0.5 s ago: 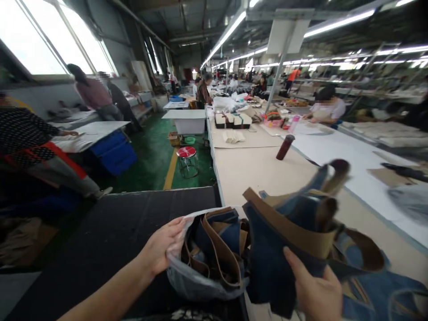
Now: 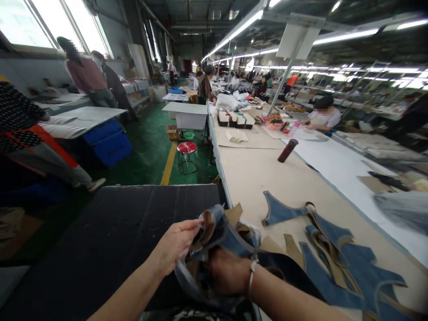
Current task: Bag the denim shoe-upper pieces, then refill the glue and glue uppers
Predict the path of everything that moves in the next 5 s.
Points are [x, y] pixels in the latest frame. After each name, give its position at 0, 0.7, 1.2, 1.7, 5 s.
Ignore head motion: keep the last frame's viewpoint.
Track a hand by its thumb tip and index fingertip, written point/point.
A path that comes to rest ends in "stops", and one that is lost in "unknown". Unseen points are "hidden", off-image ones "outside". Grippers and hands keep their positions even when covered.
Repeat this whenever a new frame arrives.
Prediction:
clear plastic bag of denim uppers: [214, 266] [182, 267] [194, 272] [205, 260] [230, 255]
bunch of blue denim shoe uppers: [224, 239] [188, 254] [207, 264] [208, 261] [230, 248]
left hand: [204, 230]/[207, 227] [157, 247]/[162, 235] [163, 238]/[171, 237] [221, 257]/[229, 236] [197, 232]/[191, 238]
right hand: [209, 284]/[205, 277] [206, 303]/[198, 284] [229, 265]/[235, 245] unknown

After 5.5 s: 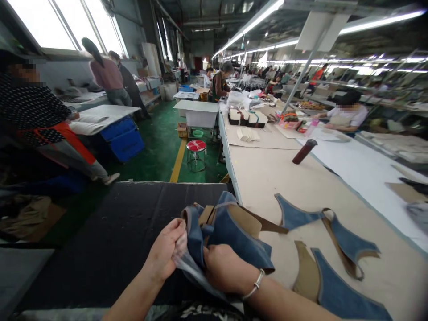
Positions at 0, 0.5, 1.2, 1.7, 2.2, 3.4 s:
clear plastic bag of denim uppers: [207, 263] [201, 260] [206, 261] [203, 257] [207, 256] [211, 253]
bunch of blue denim shoe uppers: [227, 236] [216, 229] [232, 242] [217, 246] [230, 272] [261, 271]
left hand: [191, 224]/[185, 230] [178, 233]/[175, 239] [184, 231]/[180, 238] [177, 235]/[170, 244] [230, 249]/[235, 248] [232, 260]/[235, 249]
right hand: [208, 271]/[200, 260] [195, 285]/[191, 271] [255, 222]/[249, 217] [189, 259]/[191, 237] [223, 268]/[225, 280] [259, 265]/[262, 273]

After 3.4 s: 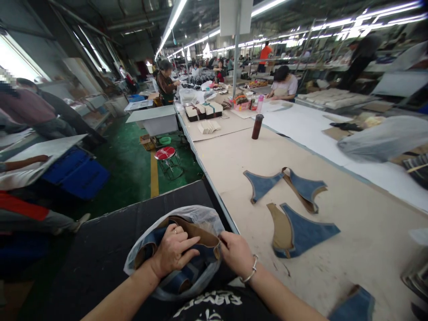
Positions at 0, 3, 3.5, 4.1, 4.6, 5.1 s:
clear plastic bag of denim uppers: [175, 252] hidden [194, 239] [196, 260] [190, 268] [187, 262]
small bunch of blue denim shoe uppers: [294, 207] [258, 187] [237, 203] [186, 242] [177, 240] [173, 243]
right hand: [221, 242]/[224, 248] [258, 181]/[276, 180] unknown

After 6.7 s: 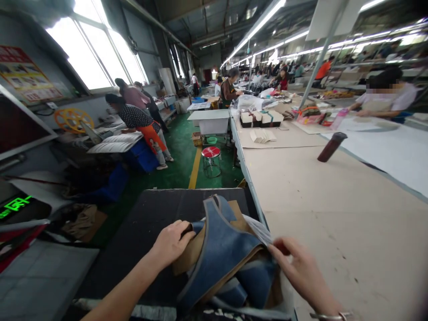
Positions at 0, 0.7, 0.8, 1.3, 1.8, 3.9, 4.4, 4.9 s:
clear plastic bag of denim uppers: [241, 276] [223, 257] [223, 257] [223, 257] [219, 258] [226, 247] stops
small bunch of blue denim shoe uppers: [221, 254] [198, 253] [200, 253] [203, 255] [213, 262] hidden hidden hidden
left hand: [192, 230]/[190, 231] [177, 253]/[193, 243] [177, 256]/[192, 245] [183, 280]/[197, 262] [182, 261]/[175, 263] unknown
right hand: [267, 245]/[271, 242] [216, 293]/[203, 235] [216, 287]/[201, 238] [220, 265]/[199, 249] [209, 246]/[211, 245] outside unknown

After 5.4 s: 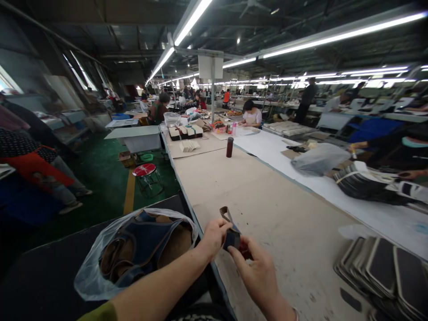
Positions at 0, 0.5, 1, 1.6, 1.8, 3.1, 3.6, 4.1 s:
clear plastic bag of denim uppers: [137, 251] [137, 251] [137, 251] [137, 251] [137, 251] [137, 251] [137, 251] [152, 261]
single denim shoe upper with tan lining: [233, 237] [237, 267] [238, 259] [235, 254] [239, 257] [260, 254] [251, 267] [188, 252]
left hand: [235, 222]/[230, 230] [238, 241]/[231, 244] [240, 247]/[240, 250] [237, 244]/[232, 252] [239, 248]/[236, 257] [249, 267]/[258, 260] [245, 317]/[255, 306] [81, 293]/[43, 282]
right hand: [233, 248]/[234, 244] [246, 259]/[240, 251] [242, 255]/[243, 270] [245, 248]/[248, 267] [243, 250]/[242, 264] unknown

